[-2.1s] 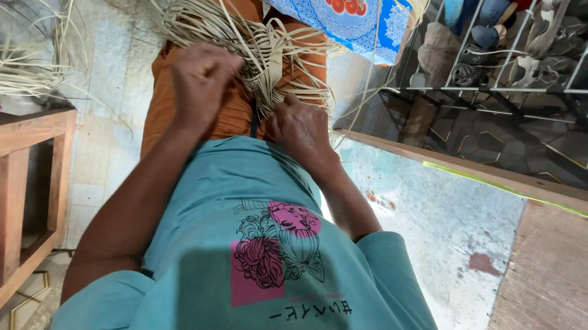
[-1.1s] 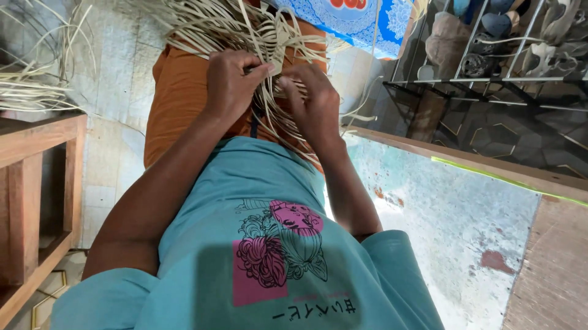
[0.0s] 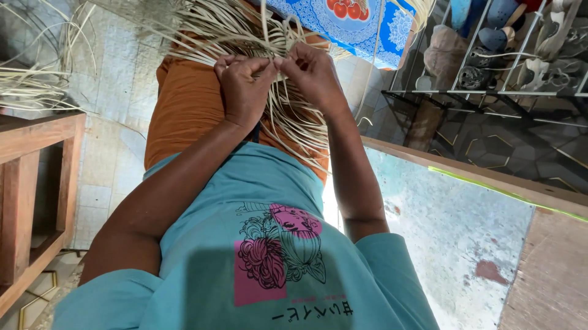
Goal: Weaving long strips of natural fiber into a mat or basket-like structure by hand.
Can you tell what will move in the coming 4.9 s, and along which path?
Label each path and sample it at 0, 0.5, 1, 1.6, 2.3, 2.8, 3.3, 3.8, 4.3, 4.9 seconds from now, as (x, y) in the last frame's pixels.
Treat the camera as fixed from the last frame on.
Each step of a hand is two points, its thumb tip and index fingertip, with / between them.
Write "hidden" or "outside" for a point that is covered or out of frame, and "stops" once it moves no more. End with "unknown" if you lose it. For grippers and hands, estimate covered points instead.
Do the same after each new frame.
partly woven bundle of pale fiber strips: (277, 50) (283, 54) (283, 59) (272, 53) (271, 66) (270, 65) (252, 61) (264, 59) (267, 62) (267, 57)
left hand: (278, 62)/(273, 65) (278, 68)/(276, 71) (279, 71)/(279, 78) (255, 52)/(250, 54) (260, 77)/(258, 75) (256, 79)/(256, 79) (256, 81)/(259, 76) (253, 77)/(256, 78) (258, 77)/(258, 84) (263, 80)/(262, 84)
right hand: (274, 61)/(287, 72) (162, 138)/(166, 134) (174, 258)/(153, 251) (274, 73)/(285, 92) (266, 85)/(285, 109) (265, 85)/(268, 96) (244, 73)/(245, 66) (252, 90)/(256, 89) (272, 89)/(276, 92) (265, 78)/(268, 85)

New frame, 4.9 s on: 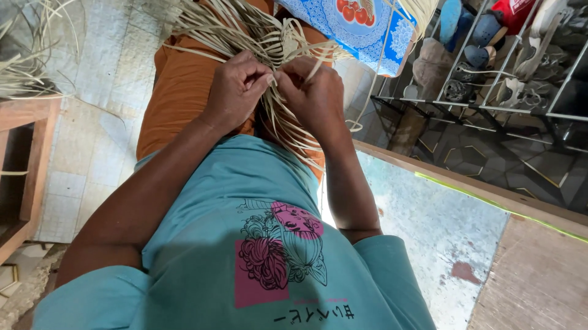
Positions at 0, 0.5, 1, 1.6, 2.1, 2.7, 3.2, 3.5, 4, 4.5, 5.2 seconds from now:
left hand: (272, 75)/(270, 80) (270, 73)/(270, 72) (272, 74)/(272, 70) (274, 72)/(272, 80) (275, 72)/(269, 79) (275, 75)/(271, 80) (273, 70)/(274, 77) (276, 66)/(268, 74) (277, 62)/(268, 74) (280, 59)/(269, 49) (234, 25)/(238, 33)
right hand: (277, 74)/(279, 81) (272, 63)/(276, 62) (275, 90)/(281, 90) (282, 94)/(288, 97) (284, 60)/(292, 67) (294, 49)/(292, 61) (287, 90)/(307, 75) (286, 121)/(278, 105) (328, 182)/(338, 143) (272, 94)/(284, 109) (272, 94)/(283, 112)

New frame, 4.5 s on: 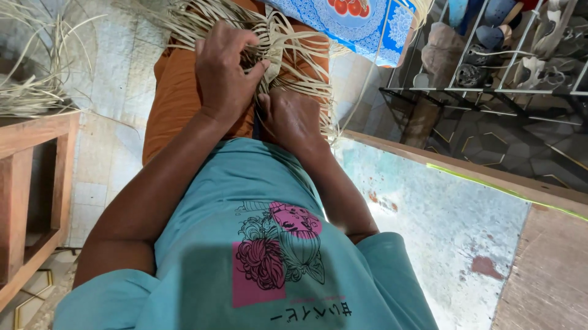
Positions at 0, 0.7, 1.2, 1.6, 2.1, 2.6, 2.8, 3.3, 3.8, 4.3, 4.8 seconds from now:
left hand: (269, 59)/(255, 50) (218, 29)/(222, 37) (267, 61)/(260, 59) (274, 60)/(264, 61) (274, 56)/(265, 55) (274, 56)/(268, 57) (278, 61)/(277, 66) (265, 57)/(255, 72) (246, 57)/(240, 51) (258, 75)/(257, 72) (258, 76)/(256, 80)
right hand: (264, 94)/(278, 109) (263, 95)/(277, 112) (273, 75)/(274, 74) (274, 61)/(264, 47) (268, 53)/(280, 58) (159, 156)/(165, 151) (153, 146)/(156, 139) (241, 131)/(234, 115) (268, 73)/(288, 95) (261, 80)/(281, 104) (262, 78)/(279, 103)

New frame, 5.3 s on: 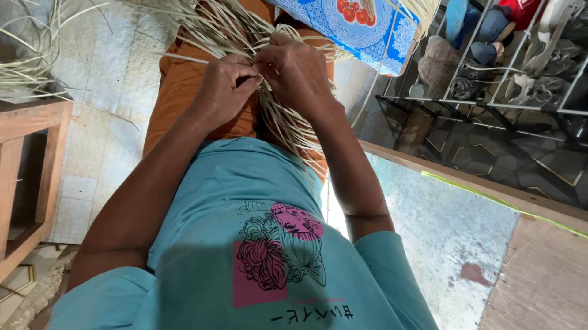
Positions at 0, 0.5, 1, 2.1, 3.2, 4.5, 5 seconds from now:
partly woven bundle of pale fiber strips: (259, 50) (274, 57) (274, 56) (266, 47) (276, 58) (272, 53) (270, 49)
left hand: (261, 78)/(262, 72) (261, 81)/(265, 84) (260, 72)/(261, 80) (266, 73)/(262, 83) (265, 72)/(265, 76) (263, 66)/(260, 77) (263, 67)/(254, 77)
right hand: (259, 62)/(260, 64) (272, 93)/(270, 97) (274, 88)/(280, 95) (256, 53)/(283, 73) (283, 83)/(292, 83) (269, 64)/(266, 49) (271, 68)/(273, 68)

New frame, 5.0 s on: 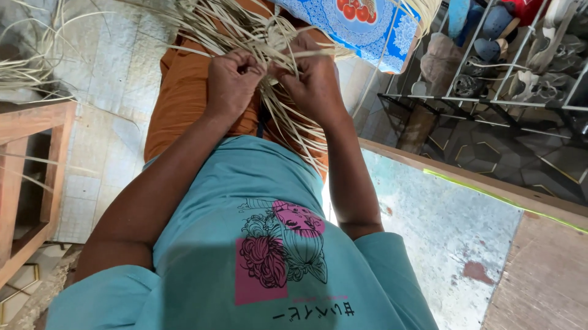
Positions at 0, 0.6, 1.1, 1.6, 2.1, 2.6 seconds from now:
partly woven bundle of pale fiber strips: (271, 50) (275, 56) (281, 53) (277, 63) (280, 53) (281, 53)
left hand: (264, 67)/(255, 77) (268, 65)/(265, 72) (281, 56)/(276, 43) outside (278, 60)/(269, 68) (278, 61)/(268, 57)
right hand: (271, 68)/(274, 68) (322, 65)/(343, 45) (276, 105)/(288, 102) (279, 115)/(285, 118) (283, 119)/(290, 126) (302, 80)/(298, 64)

